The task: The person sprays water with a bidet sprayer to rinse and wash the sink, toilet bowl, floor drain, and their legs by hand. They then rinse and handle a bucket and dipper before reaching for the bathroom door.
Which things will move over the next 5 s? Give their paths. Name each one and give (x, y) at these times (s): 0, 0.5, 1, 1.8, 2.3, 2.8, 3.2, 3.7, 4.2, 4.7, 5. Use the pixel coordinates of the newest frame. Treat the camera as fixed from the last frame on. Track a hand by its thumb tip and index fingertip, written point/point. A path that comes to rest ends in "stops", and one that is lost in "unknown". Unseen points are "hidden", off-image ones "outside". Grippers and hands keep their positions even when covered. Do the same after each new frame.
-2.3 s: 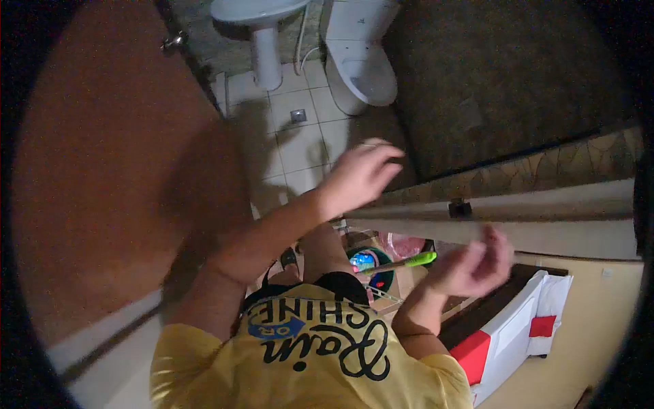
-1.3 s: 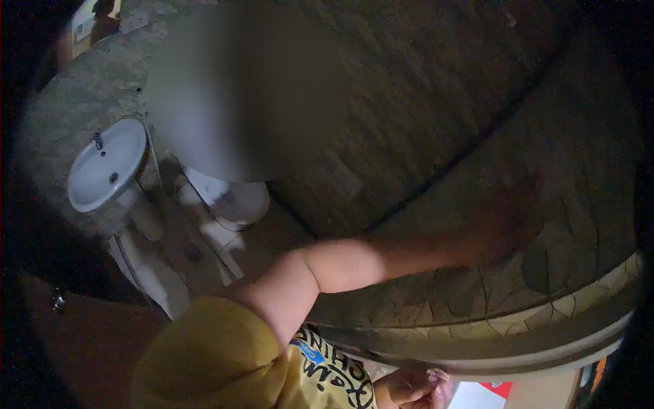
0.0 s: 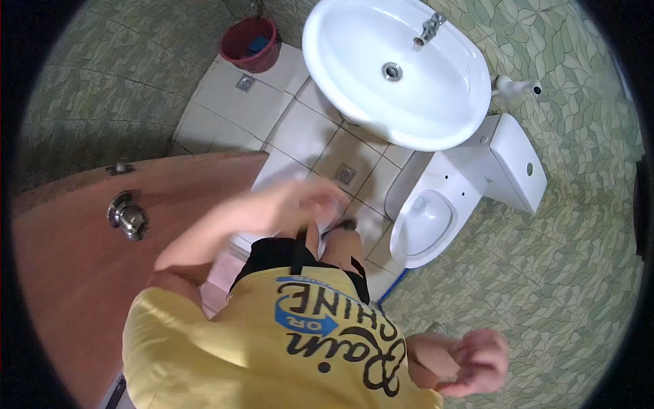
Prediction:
brown wooden door: (102, 261) (147, 249) (163, 273) (225, 350) (220, 350) (213, 379) stops
white bidet sprayer: (519, 88) (519, 88) (519, 88) (522, 89) (521, 86) (444, 156) (392, 195) (325, 166) (300, 222) (299, 235) (314, 253)
left hand: (339, 234)/(338, 217) (195, 157)/(181, 155) (198, 169)/(190, 162) (302, 293)/(290, 281) (304, 333)/(296, 323) (451, 186)/(437, 165) (390, 173)/(376, 189) (277, 206)/(283, 202) (237, 224)/(234, 217) (251, 249)/(249, 242) (250, 233)/(248, 227)
right hand: (449, 381)/(468, 371) (589, 121)/(588, 109) (498, 86)/(504, 80) (530, 78)/(545, 84) (508, 80)/(521, 84) (447, 164)/(450, 139) (396, 199)/(387, 211) (338, 181)/(339, 190) (315, 235)/(319, 235) (311, 249)/(307, 239) (326, 264)/(317, 253)

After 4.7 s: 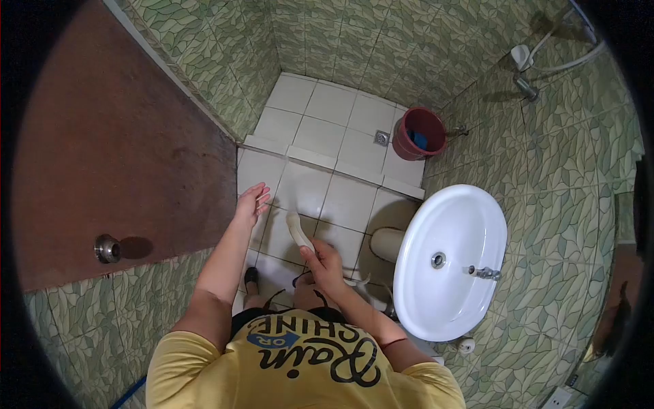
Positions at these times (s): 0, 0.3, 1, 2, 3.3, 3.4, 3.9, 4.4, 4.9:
brown wooden door: (118, 164) (118, 164) (118, 164) (109, 179) (241, 123) (250, 129) stops
white bidet sprayer: (299, 233) (283, 251) (379, 235) (276, 245) (292, 297) (247, 292) (283, 292) (308, 269) (280, 248)
left hand: (260, 188)/(264, 184) (277, 184)/(280, 181) (188, 267)/(185, 268) (137, 269)/(134, 263) (228, 243)/(228, 232) (244, 262)/(248, 260) (195, 253)/(195, 252) (167, 245)/(167, 246) (248, 219)/(250, 218)
right hand: (303, 249)/(305, 243) (288, 266)/(292, 255) (378, 237)/(372, 243) (277, 252)/(275, 252) (288, 303)/(293, 297) (247, 299)/(253, 296) (278, 294)/(285, 291) (308, 269)/(310, 268) (282, 256)/(283, 252)

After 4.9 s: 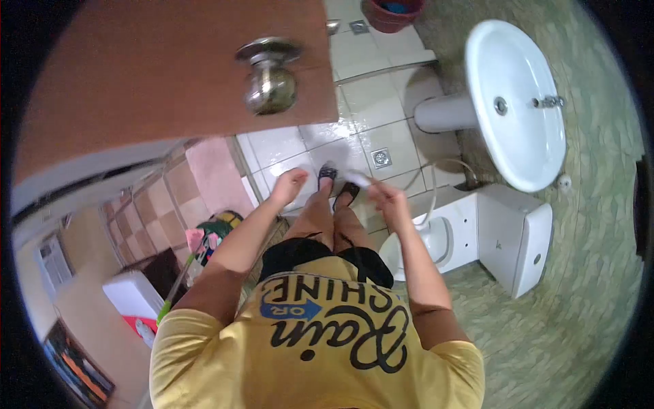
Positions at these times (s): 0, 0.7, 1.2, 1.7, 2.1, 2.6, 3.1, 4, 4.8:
white bidet sprayer: (360, 181) (390, 239) (390, 224) (344, 241) (378, 226) (356, 257) (366, 256) (363, 255) (398, 263)
left hand: (305, 178)/(306, 175) (283, 177)/(281, 177) (359, 188)/(359, 186) (312, 207)/(313, 208) (347, 217)/(348, 217) (326, 237)/(326, 236) (352, 224)/(352, 224) (338, 219)/(329, 219) (401, 243)/(400, 245)
right hand: (371, 187)/(367, 183) (394, 244)/(394, 239) (398, 232)/(397, 221) (349, 248)/(348, 242) (379, 238)/(377, 228) (362, 266)/(357, 257) (373, 265)/(370, 257) (371, 265)/(368, 255) (404, 273)/(402, 263)

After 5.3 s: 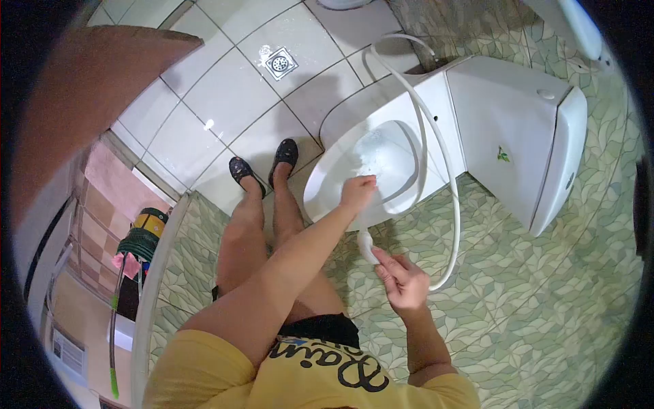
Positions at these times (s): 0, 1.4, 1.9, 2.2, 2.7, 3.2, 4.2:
brown wooden door: (82, 102) (82, 102) (82, 102) (82, 102) hidden (46, 271) (67, 285)
white bidet sprayer: (369, 251) (279, 201) outside hidden hidden hidden hidden
left hand: (376, 182)/(376, 176) (257, 149)/(260, 147) (209, 97)/(213, 96) (189, 62)/(190, 56) (141, 35)/(145, 16) (165, 117)/(166, 118) (156, 179)/(169, 178)
right hand: (384, 266)/(382, 249) (291, 215)/(292, 192) outside unknown

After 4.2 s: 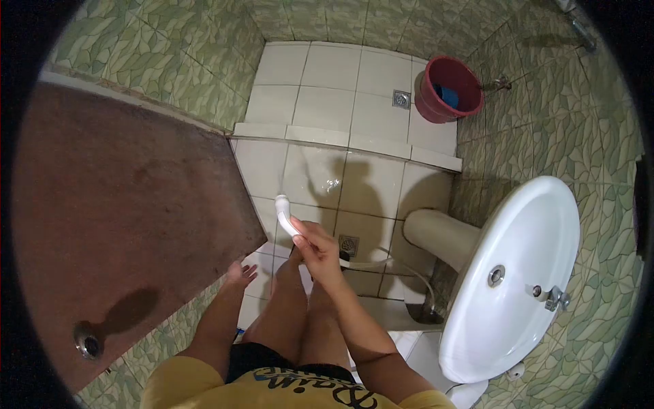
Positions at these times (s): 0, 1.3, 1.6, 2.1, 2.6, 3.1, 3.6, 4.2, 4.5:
white bidet sprayer: (286, 219) (284, 83) (311, 76) (469, 130) (509, 150) (503, 107) (477, 91) (457, 101) (488, 120)
red plastic bucket: (449, 90) (449, 90) (449, 90) (449, 90) (453, 88) (395, 99) (374, 90) (373, 94) (433, 101)
blue plastic dipper: (447, 96) (447, 96) (447, 96) (447, 96) (447, 96) (396, 102) (381, 92) (380, 96) (437, 99)
left hand: (239, 257)/(243, 261) (258, 94)/(260, 96) (311, 67)/(311, 68) (419, 103)/(414, 108) (436, 86)/(432, 86) (369, 82)/(366, 77) (379, 87)/(376, 85) (405, 122)/(402, 110) (429, 120)/(433, 121)
right hand: (295, 239)/(295, 221) (294, 95)/(291, 84) (321, 89)/(320, 78) (465, 130)/(468, 134) (513, 149)/(514, 157) (508, 109)/(507, 112) (482, 91)/(479, 94) (460, 102)/(459, 106) (492, 119)/(491, 126)

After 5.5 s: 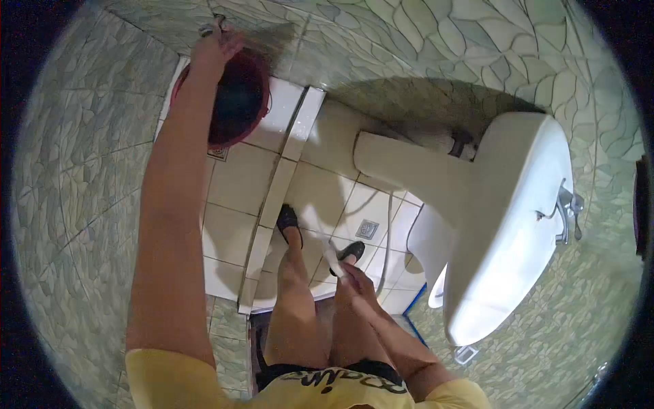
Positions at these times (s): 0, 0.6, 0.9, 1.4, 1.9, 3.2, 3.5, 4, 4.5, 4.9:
white bidet sprayer: (336, 264) (358, 192) (367, 214) (458, 290) (498, 325) (584, 303) (589, 302) (531, 333) (539, 328) (529, 343)
left hand: (244, 49)/(238, 29) (292, 188)/(294, 185) (311, 210)/(309, 212) (255, 255)/(251, 245) (553, 302)/(567, 293) (546, 320)/(552, 315) (542, 358)/(551, 351) (535, 340)/(540, 334) (567, 236)/(573, 229) (501, 286)/(514, 265)
right hand: (348, 269)/(352, 258) (364, 206)/(365, 188) (371, 224)/(372, 208) (447, 267)/(442, 259) (502, 326)/(502, 318) (581, 311)/(583, 297) (586, 308)/(589, 295) (532, 337)/(532, 326) (537, 335)/(540, 324) (528, 352)/(528, 341)

